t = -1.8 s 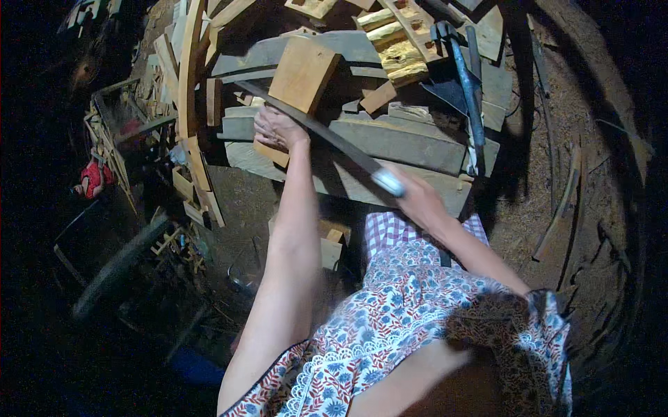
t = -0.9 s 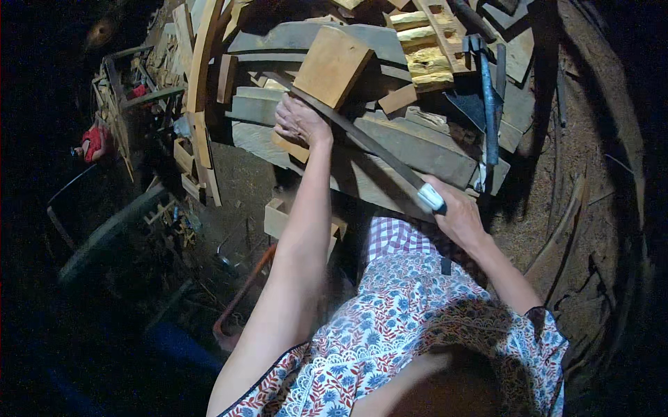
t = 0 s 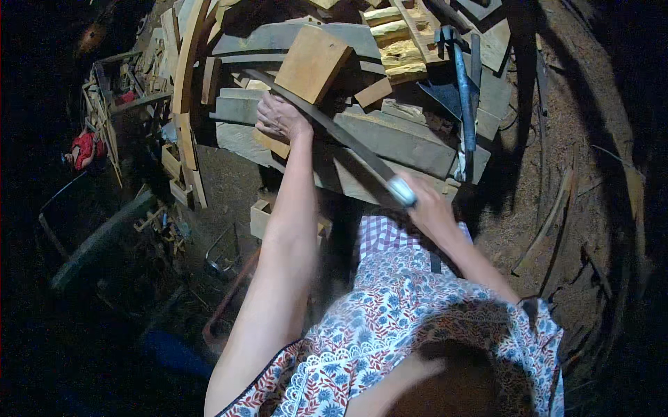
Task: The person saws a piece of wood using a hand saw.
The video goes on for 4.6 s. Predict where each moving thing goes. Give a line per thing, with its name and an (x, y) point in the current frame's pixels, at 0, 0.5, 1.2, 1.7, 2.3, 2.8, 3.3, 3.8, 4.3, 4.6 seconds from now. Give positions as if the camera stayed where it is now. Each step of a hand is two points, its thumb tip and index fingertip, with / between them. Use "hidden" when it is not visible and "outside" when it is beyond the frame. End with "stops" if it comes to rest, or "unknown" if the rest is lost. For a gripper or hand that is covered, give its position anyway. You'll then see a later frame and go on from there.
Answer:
hand saw with black and silver handle: (344, 137) (324, 119) (354, 141) (325, 120) (343, 138) (331, 129) (326, 125) (330, 129) (326, 122) (316, 115)
right hand: (414, 202)/(400, 172) (388, 179)/(375, 149) (426, 210)/(416, 174) (395, 178)/(380, 148) (406, 203)/(395, 170) (389, 191)/(378, 159) (390, 185)/(378, 154) (393, 193)/(378, 161) (391, 184)/(377, 153) (387, 182)/(377, 150)

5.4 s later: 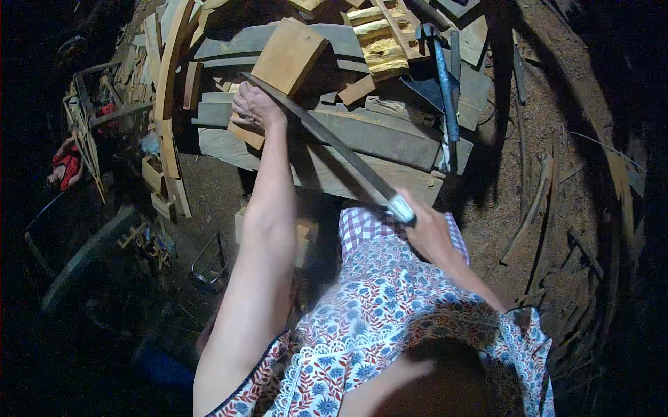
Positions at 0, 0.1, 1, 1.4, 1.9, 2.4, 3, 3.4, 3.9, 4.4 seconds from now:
hand saw with black and silver handle: (340, 147) (342, 147) (382, 137) (385, 120) (411, 131) (388, 126) (397, 119) (370, 111) (336, 116) (384, 112)
thick light-brown wood block: (273, 84) (273, 84) (281, 75) (282, 73) (288, 72) (294, 69) (265, 85) (242, 94) (251, 89) (243, 97)
left hand: (252, 87)/(245, 83) (252, 86)/(245, 81) (270, 132)/(254, 128) (274, 156)/(266, 154) (276, 88)/(257, 87) (300, 75)/(292, 77) (284, 99)/(260, 82) (262, 105)/(236, 92) (254, 100)/(236, 84) (240, 115)/(227, 97)
right hand: (406, 221)/(399, 185) (410, 221)/(401, 187) (453, 213)/(452, 187) (468, 211)/(469, 178) (464, 252)/(478, 225) (408, 254)/(427, 234) (405, 245)/(423, 225) (398, 231)/(412, 208) (379, 216)/(390, 187) (421, 204)/(432, 175)

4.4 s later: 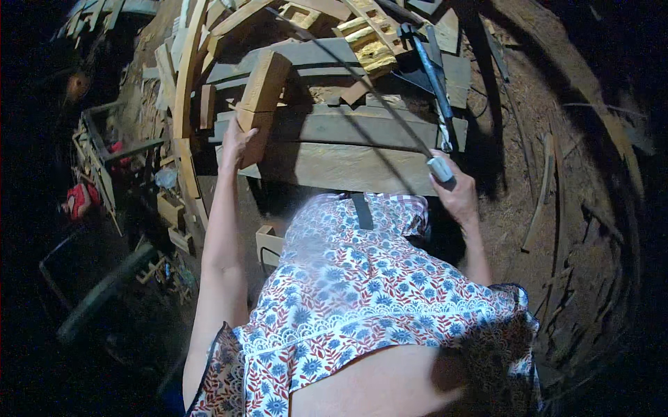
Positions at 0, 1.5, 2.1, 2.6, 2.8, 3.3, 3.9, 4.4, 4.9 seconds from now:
hand saw with black and silver handle: (382, 102) (356, 106) (355, 106) (365, 103) (364, 102) (355, 103) (345, 110) (330, 133) (340, 132)
thick light-brown wood block: (258, 109) (264, 111) (263, 107) (258, 88) (262, 90) (270, 89) (278, 91) (284, 90) (290, 88)
left hand: (255, 128)/(242, 113) (265, 133)/(249, 127) (268, 129)/(251, 122) (264, 108)/(247, 100) (267, 113)/(250, 100) (282, 117)/(257, 95) (292, 121)/(272, 97) (299, 129)/(282, 105) (303, 121)/(268, 95)
right hand: (429, 178)/(434, 149) (413, 175)/(413, 143) (413, 179)/(413, 145) (416, 178)/(419, 147) (417, 176)/(419, 147) (408, 175)/(411, 142) (404, 177)/(404, 146) (378, 199)/(380, 167) (385, 201)/(389, 170)

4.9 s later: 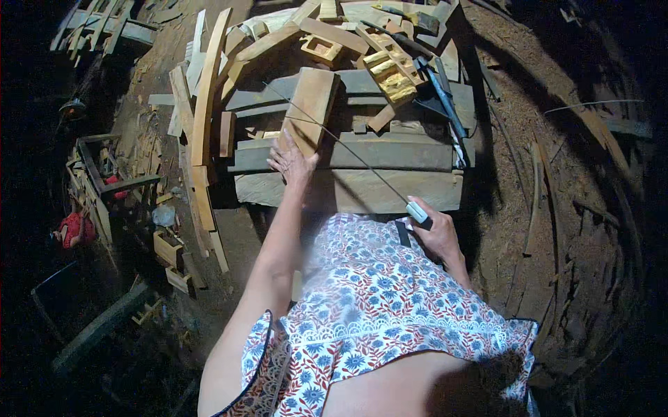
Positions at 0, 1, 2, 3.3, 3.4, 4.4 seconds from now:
hand saw with black and silver handle: (362, 162) (375, 111) (339, 155) (331, 151) (326, 148) (324, 150)
thick light-brown wood block: (307, 120) (296, 124) (298, 139) stops
left hand: (317, 153)/(282, 128) (304, 166)/(274, 164) (281, 149)/(276, 147) (276, 149)/(273, 153) (276, 147)/(273, 150) (277, 143)/(273, 146)
right hand: (410, 225)/(412, 195) (431, 173)/(426, 146) (396, 188)/(386, 168) (394, 183)/(381, 161) (385, 180)/(374, 159) (385, 179)/(370, 161)

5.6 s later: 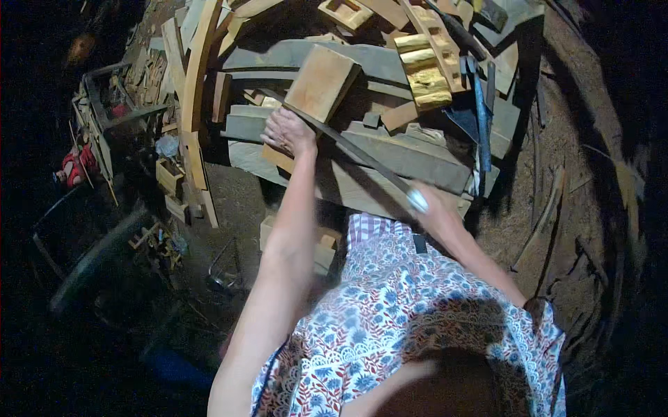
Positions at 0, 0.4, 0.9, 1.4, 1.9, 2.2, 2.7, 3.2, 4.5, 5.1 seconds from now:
hand saw with black and silver handle: (357, 152) (334, 130) (350, 146) (366, 158) (377, 167) (333, 125) (345, 138) (359, 152) (341, 119) (341, 119)
thick light-brown wood block: (307, 112) (310, 108) (305, 109) (307, 109) (307, 109) (312, 104) (309, 108) (306, 108) (313, 99) (313, 99)
left hand: (282, 108)/(279, 111) (285, 107)/(281, 110) (282, 104)/(280, 109) (286, 108)/(281, 111) (284, 106)/(281, 108) (290, 107)/(287, 109) (281, 106)/(278, 109) (283, 108)/(279, 112) (355, 209)/(353, 207) (376, 213)/(373, 211)
right hand: (413, 205)/(412, 185) (393, 179)/(385, 153) (409, 196)/(399, 170) (422, 207)/(415, 183) (431, 219)/(424, 193) (390, 175)/(384, 150) (406, 194)/(397, 166) (418, 206)/(410, 178) (456, 204)/(460, 183) (465, 243)/(474, 230)

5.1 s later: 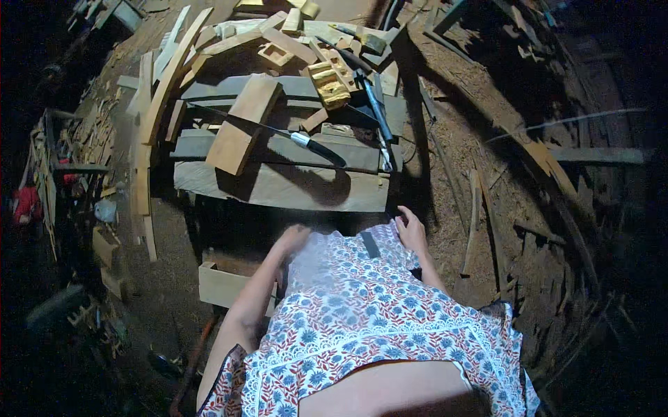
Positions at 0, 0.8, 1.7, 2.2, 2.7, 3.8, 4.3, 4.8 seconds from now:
hand saw with black and silver handle: (267, 127) (267, 127) (274, 130) (299, 136) (323, 149) (319, 148) (311, 147) (317, 148)
thick light-brown wood block: (243, 123) (243, 123) (255, 130) (255, 132) (253, 134) (245, 137) stops
left hand: (307, 228)/(304, 231) (249, 165)/(220, 167) (239, 135)/(227, 135) (239, 136)/(228, 138) (237, 137)/(225, 141) (229, 140)/(217, 144) stops
right hand: (396, 219)/(400, 207) (313, 160)/(306, 129) (325, 164)/(311, 138) (366, 178)/(346, 150) (394, 193)/(374, 165) (383, 192)/(363, 164) (380, 192)/(360, 164) (385, 192)/(365, 161)

